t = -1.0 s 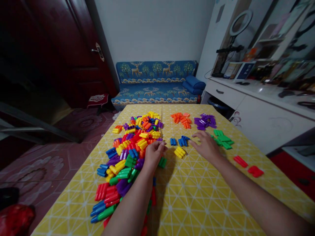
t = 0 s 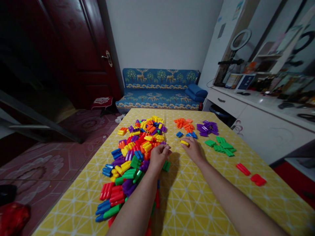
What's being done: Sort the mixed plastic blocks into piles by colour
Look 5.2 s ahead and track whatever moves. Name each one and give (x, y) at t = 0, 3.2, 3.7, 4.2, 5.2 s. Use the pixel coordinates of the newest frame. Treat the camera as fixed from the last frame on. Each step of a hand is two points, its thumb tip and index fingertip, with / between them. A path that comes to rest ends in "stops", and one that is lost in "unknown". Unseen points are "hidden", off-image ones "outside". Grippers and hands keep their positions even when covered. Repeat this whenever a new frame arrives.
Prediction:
yellow block: (185, 143) (202, 159) stops
green block: (166, 167) (166, 167) (166, 167) (166, 167) (178, 155)
left hand: (171, 146)/(171, 149) (170, 148)/(173, 150) (171, 148)/(172, 150) (171, 146)/(172, 149) (162, 140)/(164, 142)

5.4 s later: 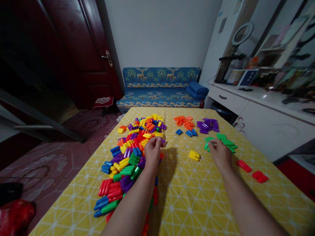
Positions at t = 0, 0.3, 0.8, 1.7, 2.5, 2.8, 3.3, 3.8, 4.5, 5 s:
green block: (209, 147) (212, 147) (218, 147) stops
yellow block: hidden hidden (159, 136) (159, 136) (167, 145) (174, 147) (191, 141) (190, 148) (190, 148) hidden
yellow block: hidden hidden hidden hidden hidden (159, 135) (159, 135) (160, 136) (174, 139) (185, 148)
left hand: (161, 137)/(163, 140) (161, 138)/(163, 140) (156, 141)/(153, 131) (155, 140)/(158, 135) (168, 150)/(170, 138) (176, 151)/(177, 143) (167, 145)/(169, 144) (163, 142)/(163, 133) (170, 146)/(174, 146) (164, 144)/(168, 144)
right hand: (207, 143)/(208, 142) (211, 144)/(211, 146) (171, 155)/(168, 149) (172, 156)/(170, 151) (190, 149)/(187, 147) (179, 152)/(179, 142) (192, 145)/(190, 139) (194, 143)/(193, 146) (188, 148)/(186, 142) (179, 152)/(178, 152)

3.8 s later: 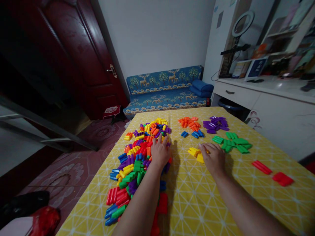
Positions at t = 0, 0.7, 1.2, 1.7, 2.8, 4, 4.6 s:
yellow block: (164, 140) (178, 143) (191, 151) (194, 156) hidden hidden hidden
orange block: hidden hidden hidden hidden hidden (179, 146) (189, 127)
left hand: (168, 146)/(168, 137) (175, 150)/(179, 150) (169, 148)/(173, 148) (167, 151)/(169, 146) (175, 142)/(176, 150) (169, 138)/(175, 141) (171, 142)/(174, 146)
right hand: (200, 145)/(200, 148) (194, 150)/(191, 144) (186, 155)/(184, 155) (190, 154)/(189, 153) (191, 141)/(190, 138) (178, 144)/(179, 143) (184, 130)/(185, 125)

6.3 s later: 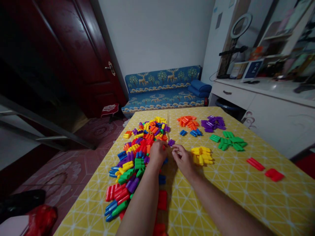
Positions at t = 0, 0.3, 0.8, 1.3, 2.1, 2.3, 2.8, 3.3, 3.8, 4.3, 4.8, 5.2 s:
purple block: (171, 142) (171, 142) (174, 141) (173, 147) (177, 149) (202, 128) hidden hidden hidden hidden hidden hidden
purple block: hidden hidden hidden hidden hidden hidden (172, 150) (179, 148) (178, 149) (186, 140) (210, 119) hidden
orange block: hidden hidden hidden hidden hidden hidden (167, 146) (170, 143) (165, 142) (165, 143) (169, 142) (174, 144)
left hand: (163, 149)/(168, 147) (168, 145)/(172, 141) (174, 148)/(176, 146) (167, 141)/(168, 147) (167, 150)/(168, 150) (167, 148)/(169, 148) (165, 140)/(167, 140) (173, 141)/(173, 141) (168, 141)/(168, 140) (168, 140)/(168, 140) (165, 137)/(168, 137) (170, 140)/(171, 137)
right hand: (174, 152)/(172, 147) (177, 151)/(177, 143) (179, 151)/(178, 141) (180, 154)/(174, 142) (178, 149)/(176, 144) (197, 130)/(199, 126) (195, 131)/(197, 126) (177, 148)/(177, 145) (178, 148)/(177, 146) (186, 140)/(185, 137) (207, 120)/(211, 115) (173, 149)/(170, 142)

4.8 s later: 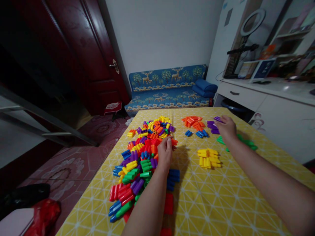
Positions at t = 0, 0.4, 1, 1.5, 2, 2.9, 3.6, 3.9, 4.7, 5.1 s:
orange block: (174, 142) (180, 145) (197, 121) hidden hidden hidden hidden hidden hidden hidden
blue block: (175, 175) (175, 175) (175, 175) (176, 163) (197, 136) (199, 140) stops
blue block: (170, 186) (170, 186) (170, 186) (170, 186) (170, 186) (170, 180) (190, 136) stops
green block: hidden hidden hidden hidden hidden hidden (174, 152) (174, 152) (183, 147) (198, 136)
left hand: (170, 138)/(173, 137) (176, 141)/(176, 138) (176, 143)/(175, 138) (169, 139)/(170, 136) (176, 143)/(179, 142) (172, 140)/(173, 139) (173, 141)/(174, 140) (171, 140)/(173, 139) (179, 142)/(178, 137) (172, 141)/(169, 135)
right hand: (214, 121)/(219, 116) (179, 150)/(175, 143) (187, 122)/(189, 120) (180, 170)/(174, 161) (193, 138)/(194, 131) (178, 183)/(174, 178) (200, 155)/(202, 158) (193, 148)/(195, 143) (186, 144)/(182, 145) (199, 138)/(199, 136)

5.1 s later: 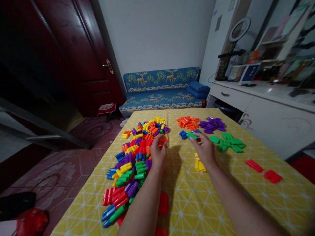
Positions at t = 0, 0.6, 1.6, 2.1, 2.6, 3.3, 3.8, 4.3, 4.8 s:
orange block: (163, 141) (171, 145) hidden hidden hidden hidden hidden hidden hidden
bunch of red blocks: (163, 203) (163, 203) (163, 203) (163, 203) (159, 171) (169, 152) (170, 152) (171, 153) (173, 156)
left hand: (167, 142)/(164, 136) (173, 140)/(170, 140) (170, 141)/(171, 147) (166, 136)/(168, 142) (152, 123)/(155, 127) (167, 151)/(167, 142) (166, 153)/(166, 144) (163, 151)/(166, 144) (176, 155)/(174, 145)
right hand: (193, 138)/(193, 136) (201, 136)/(199, 133) (187, 128)/(192, 122) (166, 227)/(162, 183) (156, 187)/(157, 160) (172, 152)/(174, 145) (173, 153)/(173, 142) (174, 154)/(169, 149) (177, 147)/(176, 153)

